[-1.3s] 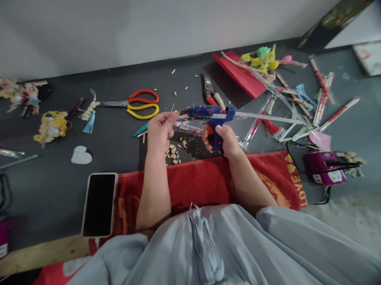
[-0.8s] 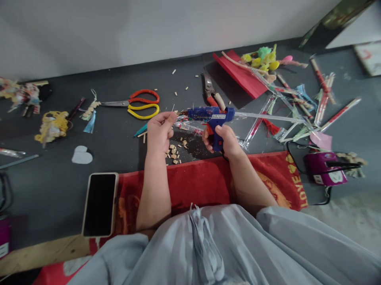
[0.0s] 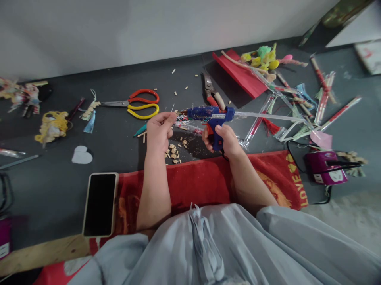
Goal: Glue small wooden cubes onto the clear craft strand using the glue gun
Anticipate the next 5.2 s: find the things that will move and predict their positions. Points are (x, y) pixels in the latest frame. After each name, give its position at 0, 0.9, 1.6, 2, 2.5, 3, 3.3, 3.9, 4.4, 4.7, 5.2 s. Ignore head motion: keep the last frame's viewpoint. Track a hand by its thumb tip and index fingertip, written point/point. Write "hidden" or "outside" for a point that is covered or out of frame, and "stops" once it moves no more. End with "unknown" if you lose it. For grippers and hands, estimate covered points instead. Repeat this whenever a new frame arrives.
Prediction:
blue hot glue gun: (213, 116) (214, 116) (245, 135) stops
small wooden cube craft piece: (176, 112) (175, 112) (168, 111) (165, 110) (161, 109) (162, 108) (163, 109) (166, 110) (173, 112) (175, 111) (177, 112)
left hand: (179, 112)/(175, 116) (175, 109)/(173, 114) (171, 107)/(168, 113) (167, 107)/(165, 112) (162, 106)/(161, 111) (162, 105)/(163, 110) (163, 105)/(163, 110) (168, 107)/(167, 112) (173, 110)/(173, 113) (174, 110)/(174, 113) (176, 112)/(177, 113)
right hand: (215, 126)/(207, 137) (216, 126)/(207, 136) (246, 142)/(257, 135) (224, 130)/(221, 127) (187, 125)/(188, 120) (188, 130)/(185, 126) (184, 130)/(182, 130) (178, 124)/(178, 123) (177, 116)/(179, 116) (179, 113)/(178, 112) (178, 113)/(178, 113)

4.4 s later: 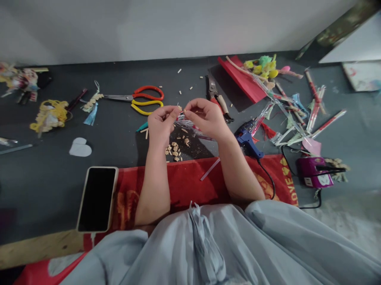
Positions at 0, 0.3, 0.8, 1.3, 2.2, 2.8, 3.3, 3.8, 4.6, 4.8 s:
right hand: (184, 113)/(185, 113) (185, 110)/(184, 110) (185, 110)/(185, 110) (186, 109)/(186, 111) (194, 101)/(197, 115) (186, 112)/(185, 114) (210, 102)/(213, 109) (182, 115)/(183, 117) (193, 104)/(195, 109) (213, 91)/(215, 100)

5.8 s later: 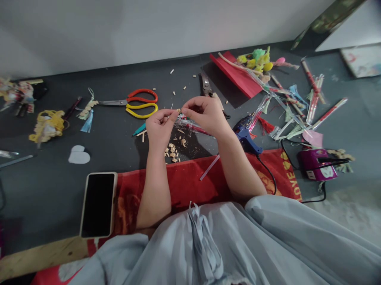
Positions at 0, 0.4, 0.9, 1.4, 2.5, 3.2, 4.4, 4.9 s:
small wooden cube craft piece: (179, 111) (180, 113) (180, 114) (180, 112) (175, 110) (172, 113) (177, 113) (180, 113)
left hand: (177, 111)/(177, 113) (179, 114)/(178, 115) (179, 115)/(179, 117) (182, 112)/(178, 115) (176, 107)/(173, 115) (172, 107)/(171, 119) (180, 111)/(175, 120) (181, 112)/(176, 118)
right hand: (182, 111)/(183, 113) (181, 113)/(182, 117) (181, 114)/(183, 117) (182, 113)/(187, 110) (182, 108)/(194, 107) (179, 110)/(184, 110) (208, 92)/(206, 106) (191, 117)/(190, 113)

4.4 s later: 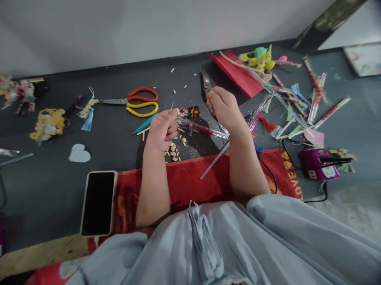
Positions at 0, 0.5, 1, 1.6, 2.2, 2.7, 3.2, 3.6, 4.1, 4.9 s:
small wooden cube craft piece: (177, 112) (180, 112) (181, 111) (184, 116) (184, 114) (181, 113) (182, 112) (182, 114) (178, 113) (181, 111)
left hand: (180, 110)/(175, 118) (181, 110)/(176, 116) (181, 110)/(177, 115) (187, 114)/(182, 117) (185, 113)/(182, 115) (183, 111)/(180, 117) (183, 114)/(180, 116) (182, 113)/(177, 117) (181, 111)/(173, 119) (182, 114)/(176, 121)
right hand: (208, 90)/(206, 104) (192, 116)/(190, 111) (190, 109)/(194, 117) (183, 119)/(179, 115) (181, 116)/(181, 114) (183, 114)/(181, 115) (185, 116)/(181, 117) (184, 115)/(180, 115) (185, 111)/(181, 114) (188, 116)/(187, 120)

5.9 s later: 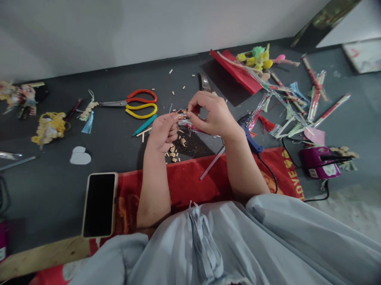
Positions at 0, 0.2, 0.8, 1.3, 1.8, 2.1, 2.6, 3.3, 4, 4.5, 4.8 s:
blue hot glue gun: (247, 132) (247, 132) (247, 132) (247, 132) (247, 132) (256, 139) (299, 151) hidden (214, 119) (217, 117) (217, 117)
left hand: (180, 114)/(178, 121) (179, 113)/(177, 119) (179, 113)/(176, 118) (179, 112)/(177, 117) (179, 113)/(175, 118) (177, 112)/(177, 117) (177, 113)/(176, 116) (174, 112)/(175, 116) (175, 108)/(178, 115) (178, 109)/(179, 117) (179, 110)/(179, 117)
right hand: (191, 114)/(191, 116) (190, 114)/(190, 113) (192, 114)/(192, 116) (211, 117)/(215, 122) (243, 139)/(252, 132) (243, 138)/(252, 134) (264, 134)/(260, 130) (244, 118)/(231, 127) (214, 124)/(209, 136) stops

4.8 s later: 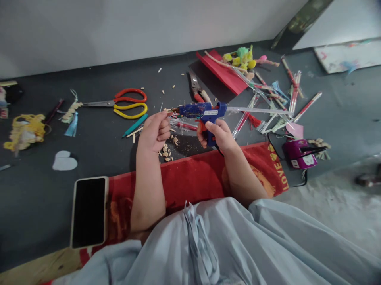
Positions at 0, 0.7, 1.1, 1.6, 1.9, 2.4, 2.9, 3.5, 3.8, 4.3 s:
blue hot glue gun: (205, 112) (205, 113) (204, 113) (205, 113) (204, 114) (208, 112) (209, 112) (210, 111) (214, 109) (241, 116)
right hand: (205, 121)/(200, 133) (205, 122)/(201, 132) (205, 122)/(202, 133) (206, 121)/(202, 134) (205, 123)/(201, 135) (208, 120)/(203, 134) (209, 121)/(204, 134) (209, 121)/(204, 134) (213, 118)/(206, 126) (242, 128)/(244, 113)

